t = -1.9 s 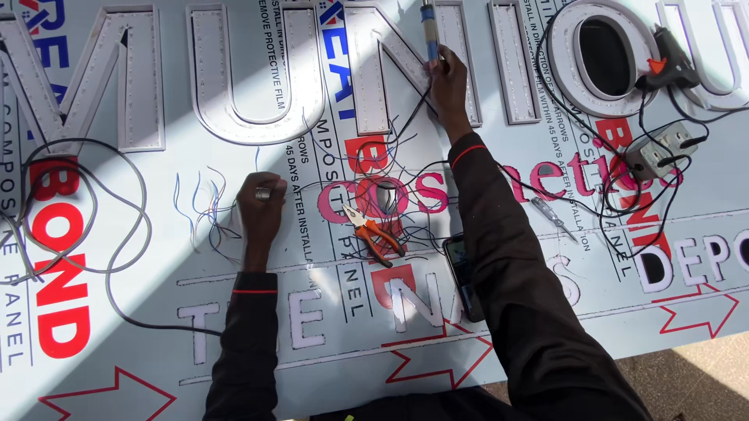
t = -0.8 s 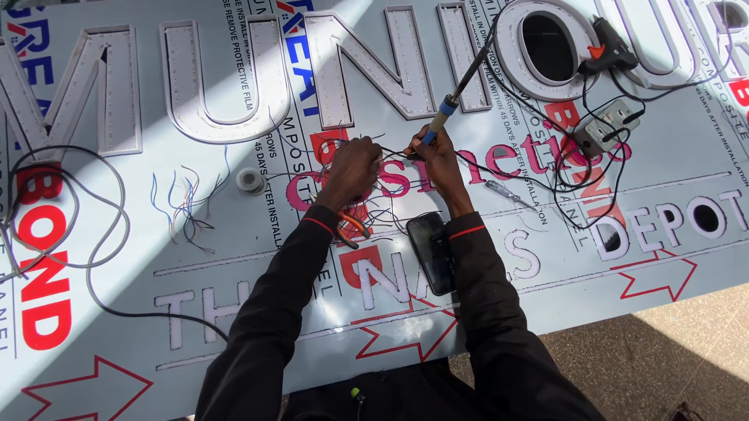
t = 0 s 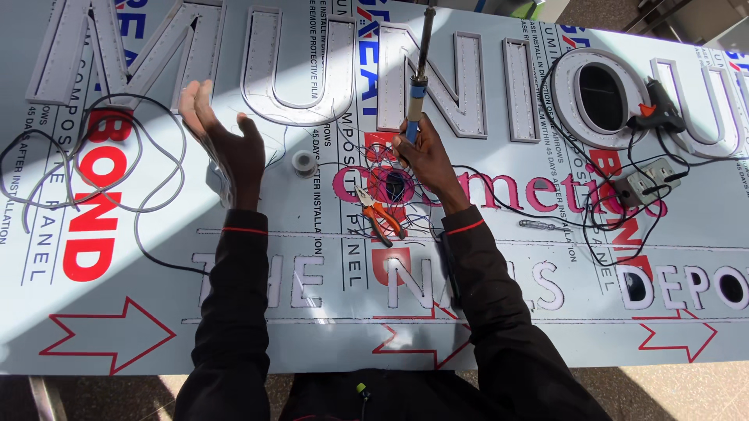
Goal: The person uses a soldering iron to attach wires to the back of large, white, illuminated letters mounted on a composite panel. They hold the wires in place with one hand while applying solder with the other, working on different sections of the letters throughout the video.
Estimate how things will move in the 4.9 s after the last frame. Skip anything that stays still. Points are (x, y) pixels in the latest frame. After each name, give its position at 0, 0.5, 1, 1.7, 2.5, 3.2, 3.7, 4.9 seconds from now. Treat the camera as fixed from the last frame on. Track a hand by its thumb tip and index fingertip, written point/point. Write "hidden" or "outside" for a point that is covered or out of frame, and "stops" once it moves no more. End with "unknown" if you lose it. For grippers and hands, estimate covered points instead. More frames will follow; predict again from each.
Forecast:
blue-handled soldering iron: (418, 90) (315, 100) (328, 112) (282, 135) (226, 130) (227, 130) (129, 22) (163, 106)
thin solder wire: (269, 131) (218, 97) (212, 123) (177, 142) (89, 163) (139, 138) (78, 129) (110, 139)
long dark gray cable: (103, 164) (103, 164) (103, 164) (75, 181) outside outside stops
left hand: (236, 110)/(209, 80) (251, 129)/(252, 146) (205, 128)/(207, 141) (148, 149)/(153, 159) (21, 176)/(27, 186) (100, 120)/(119, 115) (76, 116)/(90, 120) (107, 146)/(114, 152)
right hand: (396, 137)/(399, 129) (290, 149)/(297, 141) (309, 135)/(314, 136) (282, 159)/(287, 158) (222, 156)/(224, 152) (211, 164)/(209, 167) (107, 67)/(120, 78) (168, 145)/(166, 140)

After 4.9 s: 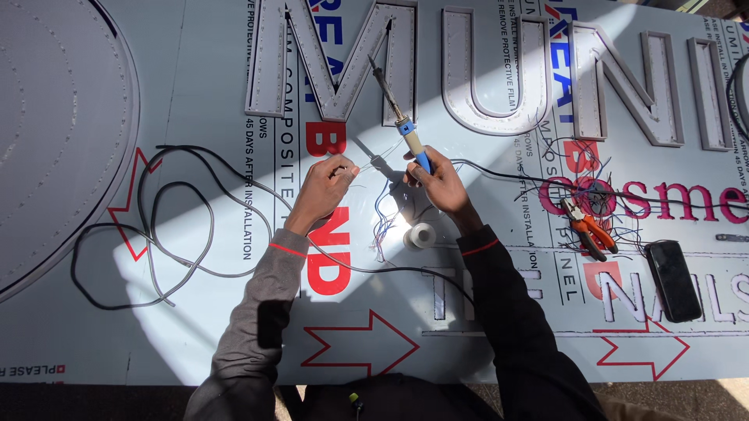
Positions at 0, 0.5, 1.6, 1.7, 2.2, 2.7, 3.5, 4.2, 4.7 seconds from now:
blue-handled soldering iron: (406, 127) (378, 138) (393, 89) (374, 72) (357, 84) (402, 90) (394, 74) (403, 73) (402, 58)
thin solder wire: (370, 164) hidden (355, 174) (346, 153) (337, 142) (355, 139) (325, 113) (320, 110) (330, 91)
left hand: (355, 169)/(357, 174) (393, 150)/(385, 173) (324, 142)/(340, 147) (307, 139)/(317, 144) (307, 131)/(310, 134) (313, 106)/(317, 113) (306, 106)/(304, 112) (310, 103)/(308, 111) (317, 101)/(320, 102)
right hand: (409, 167)/(401, 161) (393, 174)/(397, 151) (404, 116)/(406, 85) (388, 102)/(386, 68) (378, 94)/(371, 78) (425, 76)/(410, 89) (413, 60)/(408, 62) (421, 62)/(418, 66) (428, 35)/(421, 48)

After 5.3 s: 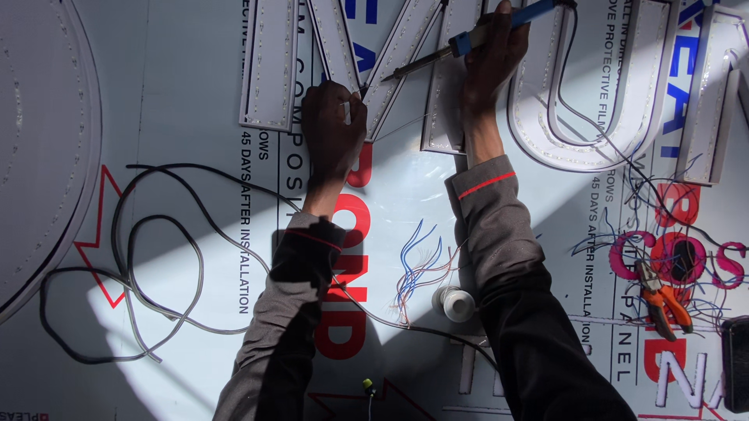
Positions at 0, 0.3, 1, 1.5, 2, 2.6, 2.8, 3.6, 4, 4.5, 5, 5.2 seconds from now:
blue-handled soldering iron: (462, 44) (457, 47) (452, 49) stops
right hand: (506, 7)/(492, 27) (499, 8)/(485, 27) (492, 11)/(478, 29) (484, 10)/(481, 28) stops

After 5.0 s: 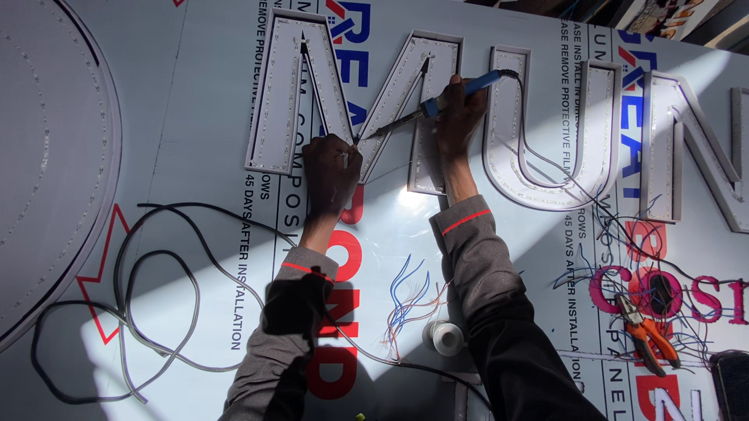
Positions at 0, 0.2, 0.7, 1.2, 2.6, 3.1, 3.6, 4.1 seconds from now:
blue-handled soldering iron: (431, 108) (431, 107) (431, 108) (432, 109) (434, 93) (434, 104) stops
right hand: (460, 74)/(453, 89) (458, 77)/(453, 91) (450, 74)/(456, 98) (453, 75)/(457, 101) (468, 74)/(466, 83) (466, 81)/(455, 88) stops

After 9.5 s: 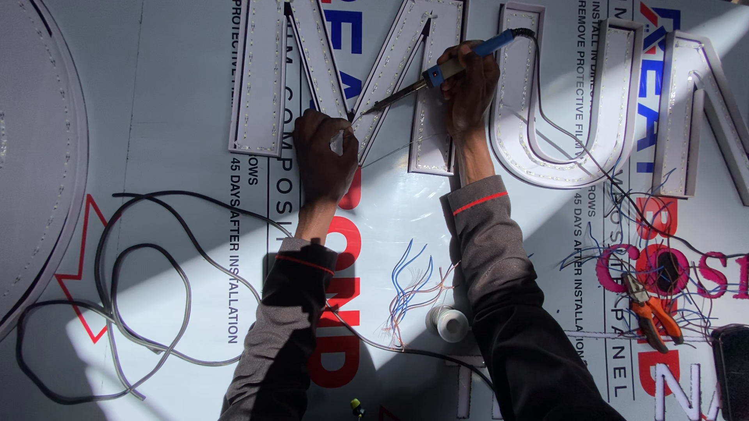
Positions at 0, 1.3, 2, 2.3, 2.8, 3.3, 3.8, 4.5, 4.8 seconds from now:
thin solder wire: (353, 119) (354, 119) (354, 118) (355, 119) (355, 119) (355, 118) (356, 119) (336, 110) (336, 113)
left hand: (345, 137)/(348, 131) (343, 138)/(348, 130) (345, 138)/(350, 130) (345, 135)/(350, 130) (348, 137)/(352, 132) (347, 138)/(353, 133) (348, 138)/(353, 133) (327, 119)/(331, 115) (326, 121)/(332, 117)

